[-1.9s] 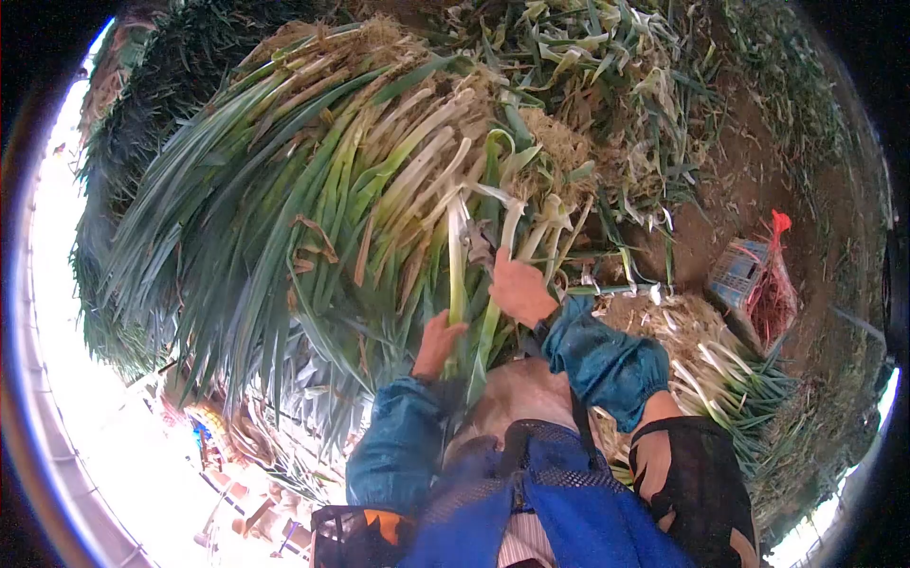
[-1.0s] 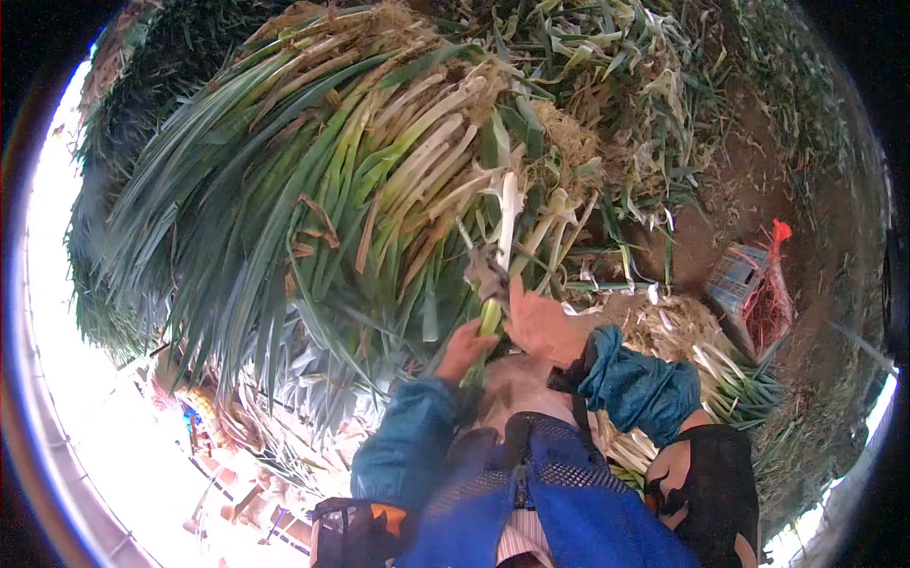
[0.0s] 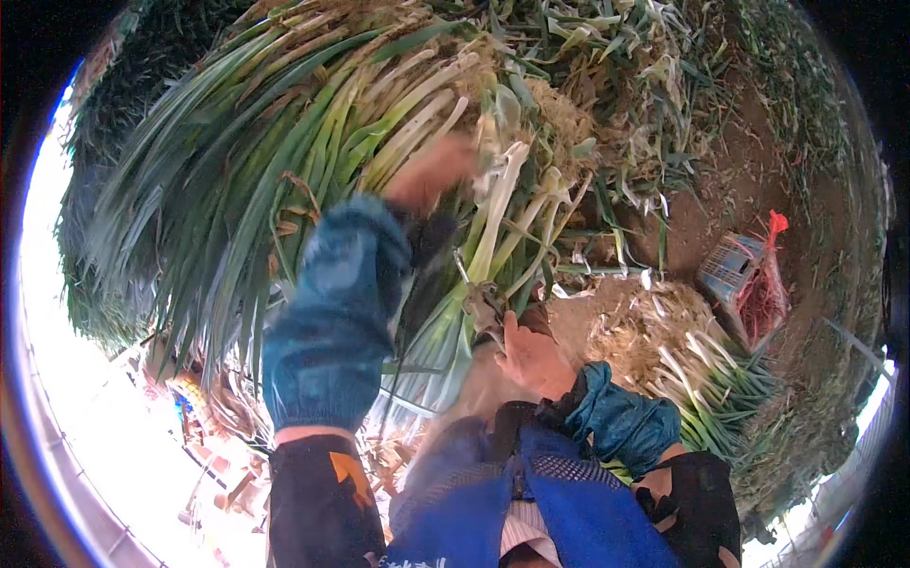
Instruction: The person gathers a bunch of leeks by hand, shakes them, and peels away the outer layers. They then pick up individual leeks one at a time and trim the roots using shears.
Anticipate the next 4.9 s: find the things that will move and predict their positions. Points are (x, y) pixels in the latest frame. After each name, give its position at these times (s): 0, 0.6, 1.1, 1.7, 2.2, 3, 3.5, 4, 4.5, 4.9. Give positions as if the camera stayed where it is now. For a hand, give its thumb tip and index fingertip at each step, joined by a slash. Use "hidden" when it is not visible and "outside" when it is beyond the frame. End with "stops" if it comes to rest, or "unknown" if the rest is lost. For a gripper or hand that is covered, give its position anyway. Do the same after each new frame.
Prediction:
metal shears: (485, 310) (499, 277) (490, 315) (477, 297) (470, 284) (484, 265) (524, 216) (508, 240) (521, 264) (431, 278)
leek: hidden (429, 232) (440, 241) (429, 288) (421, 320) (422, 261) (472, 265) (484, 256) (460, 216) (460, 216)
bunch of leeks: hidden hidden hidden hidden hidden hidden (333, 150) (333, 150) (312, 153) (362, 189)
left hand: (475, 173)/(482, 165) (425, 260)/(412, 244) (445, 269)/(423, 233) (426, 338)/(413, 298) (421, 367)/(418, 338) (422, 320)/(409, 273) (453, 329)/(440, 286) (470, 325)/(455, 285) (280, 197)/(265, 181) (367, 294)/(356, 278)
right hand: (500, 358)/(514, 316) (508, 330)/(526, 286) (510, 375)/(524, 331) (504, 335)/(509, 315) (494, 322)/(502, 303) (493, 328)/(520, 287) (526, 255)/(547, 239) (516, 291)/(535, 266) (524, 313)/(546, 279) (454, 340)/(470, 288)

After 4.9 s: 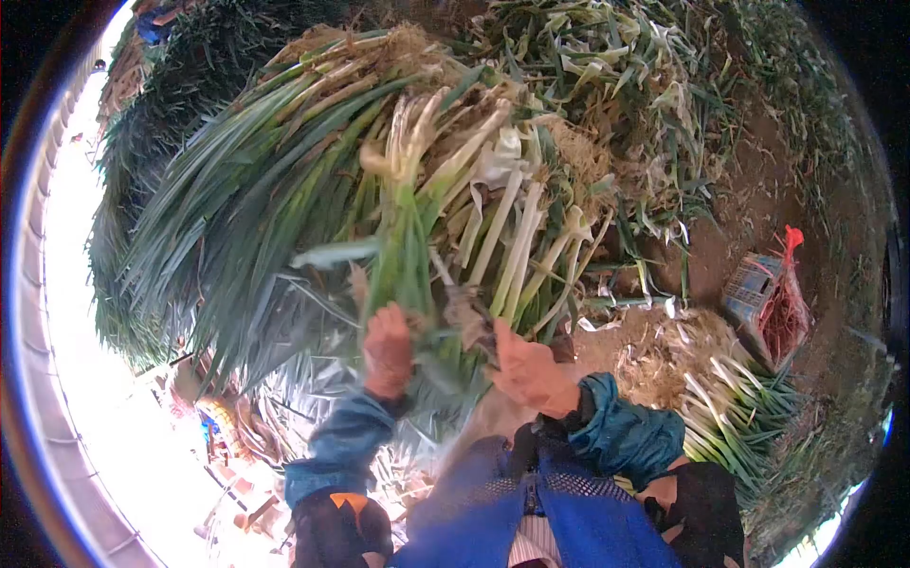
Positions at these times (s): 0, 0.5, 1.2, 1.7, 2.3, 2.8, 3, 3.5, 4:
metal shears: (465, 314) (506, 302) (499, 316) (503, 304) (517, 309) (499, 289) (492, 325) (491, 271) (524, 284)
bunch of leeks: (402, 234) (419, 216) (437, 239) stops
leek: hidden (458, 219) (468, 256) (459, 277) (460, 217) (478, 286) (477, 307) (493, 315) (525, 248)
left hand: (406, 328)/(396, 314) (451, 248)/(447, 232) (447, 266)/(464, 270) (408, 261)/(408, 258) (455, 249)/(438, 242) (471, 315)/(463, 312) (472, 330)/(467, 327) (476, 345)/(474, 345) (500, 287)/(487, 273)
right hand: (486, 370)/(500, 323) (520, 353)/(534, 309) (515, 369)/(529, 330) (520, 354)/(531, 308) (530, 360)/(546, 315) (515, 342)/(524, 310) (516, 372)/(526, 332) (515, 309)/(521, 278) (539, 326)/(559, 285)

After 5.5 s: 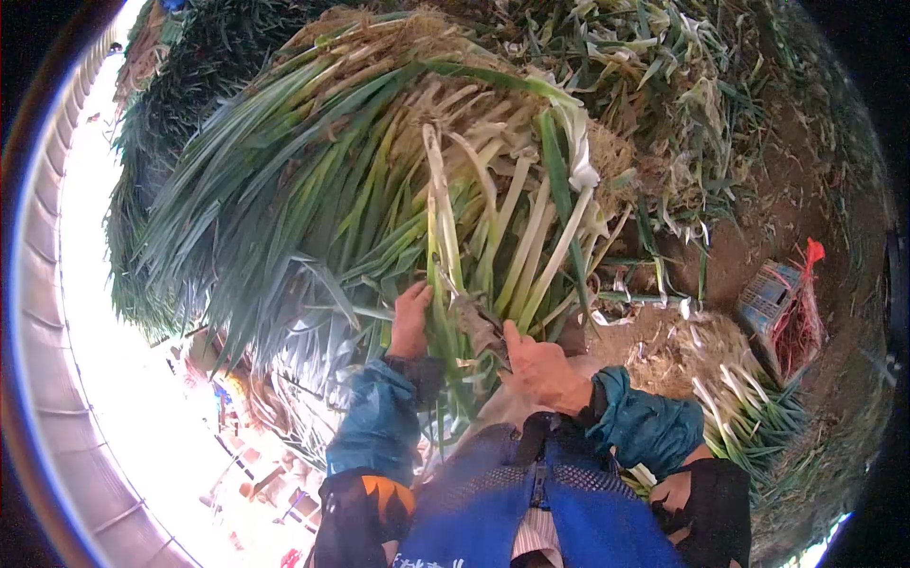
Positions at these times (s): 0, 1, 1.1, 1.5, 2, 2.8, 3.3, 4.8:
metal shears: (479, 324) (506, 337) (504, 350) (492, 365) (478, 275) (462, 216) (554, 264) (570, 294)
leek: (449, 248) (457, 264) (456, 263) (452, 265) (448, 274) (439, 268) (519, 246) (543, 282)
left hand: (431, 289)/(442, 285) (467, 307)/(458, 299) (468, 312)/(461, 301) (464, 312)/(440, 293) (465, 319)/(451, 304) (451, 333)/(452, 314) (497, 314)/(493, 292) outside
right hand: (504, 374)/(514, 325) (530, 386)/(541, 339) (526, 399)/(536, 354) (519, 406)/(522, 370) (499, 317)/(509, 283) (484, 251)/(491, 220) (544, 323)/(576, 292) (577, 332)/(592, 294)

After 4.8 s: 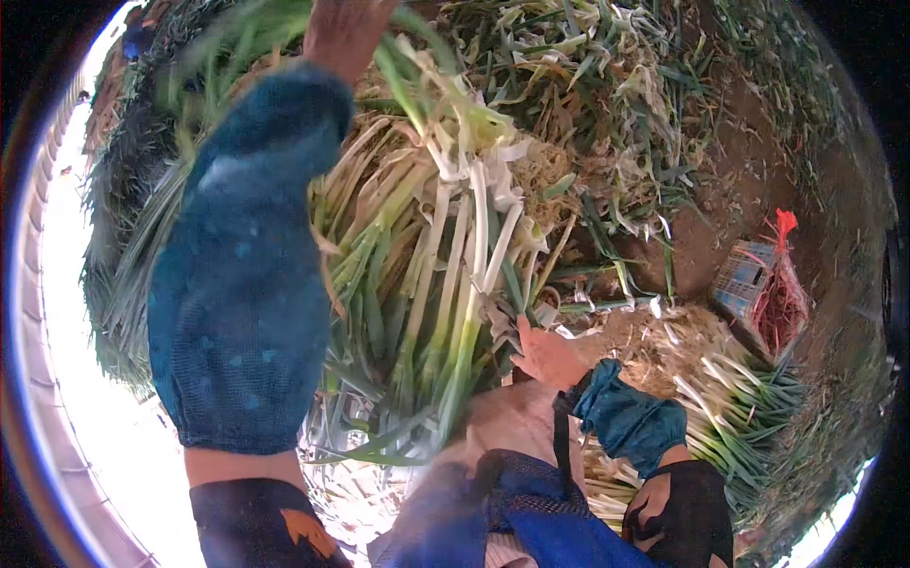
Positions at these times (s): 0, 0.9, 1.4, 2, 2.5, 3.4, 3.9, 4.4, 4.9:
metal shears: (502, 321) (508, 227) (494, 249) (415, 309) (432, 276) (432, 279) (429, 296) (421, 298) (427, 273)
leek: (471, 312) (461, 294) (465, 303) (449, 268) stops
leek: hidden hidden (380, 216) (385, 235) (393, 265) (389, 290) (380, 295) (378, 322) (380, 336)
left hand: (378, 18)/outside (450, 346)/(448, 341) (456, 355)/(453, 352) (382, 264)/(364, 255) (395, 299)/(370, 281) (397, 319)/(379, 295) (395, 334)/(377, 310) (396, 370)/(378, 343) (399, 388)/(380, 361)
right hand: (515, 360)/(526, 318) (504, 266)/(530, 228) (499, 295)/(520, 253) (434, 358)/(444, 308) (437, 324)/(457, 287) (437, 325)/(454, 296) (439, 341)/(455, 306) (433, 341)/(445, 312) (438, 308)/(449, 290)

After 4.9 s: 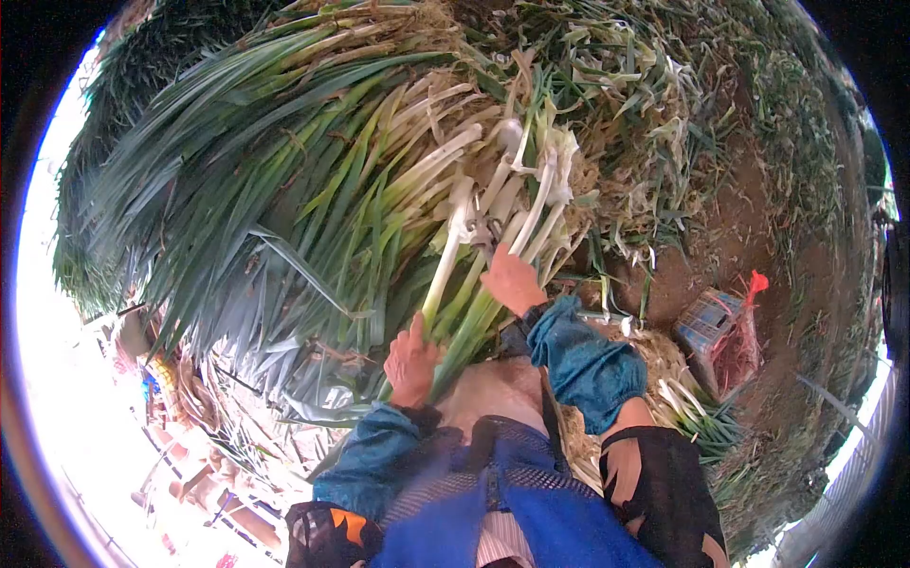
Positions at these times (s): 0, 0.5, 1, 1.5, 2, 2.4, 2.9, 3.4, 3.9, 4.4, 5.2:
metal shears: (486, 239) (496, 320) (504, 272) (487, 281) (462, 330) (467, 343) (473, 327) (482, 302) (480, 265) (503, 267) (456, 305)
leek: (438, 287) (450, 253) (496, 275) stops
leek: hidden hidden (398, 189) (385, 202) (430, 250) (437, 264) (434, 259) (441, 242) (445, 274) (474, 290) (476, 266)
left hand: (431, 345)/(417, 314) (446, 317)/(430, 286) (415, 246)/(415, 236) (371, 231)/(356, 224) (418, 304)/(408, 293) (430, 310)/(412, 306) (344, 89)/(337, 90) (435, 279)/(426, 270) (441, 316)/(432, 306) (461, 343)/(450, 333) (410, 266)/(402, 262)
right hand: (490, 274)/(502, 260) (502, 375)/(529, 323) (506, 318)/(528, 281) (487, 329)/(510, 293) (473, 384)/(490, 339) (478, 390)/(494, 351) (482, 372)/(499, 334) (488, 347)/(506, 311) (489, 311)/(496, 288) (512, 306)/(526, 284) (468, 355)/(483, 311)

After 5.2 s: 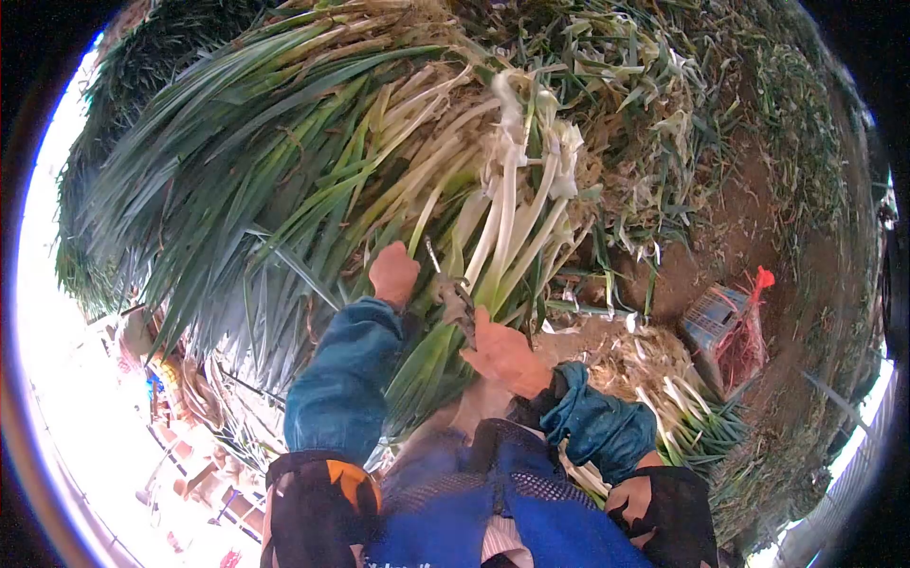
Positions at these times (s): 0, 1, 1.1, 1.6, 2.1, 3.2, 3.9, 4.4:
metal shears: (455, 302) (499, 308) (506, 284) (512, 242) (521, 209) (510, 229) (459, 304) (475, 302)
leek: (418, 231) (465, 252) (468, 257) (477, 259) (488, 238) (451, 304) hidden hidden
leek: hidden hidden hidden hidden hidden (374, 215) (437, 251) (438, 261)
left hand: (409, 263)/(401, 259) (462, 294)/(456, 268) (462, 299)/(457, 274) (472, 310)/(467, 285) (494, 281)/(476, 256) (347, 248)/(345, 236) (430, 294)/(408, 268) (434, 290)/(412, 268)
right hand: (467, 354)/(482, 309) (504, 355)/(525, 320) (509, 333)/(530, 299) (517, 285)/(537, 251) (521, 251)/(545, 220) (503, 263)/(527, 240) (469, 350)/(481, 319) (479, 355)/(496, 320)

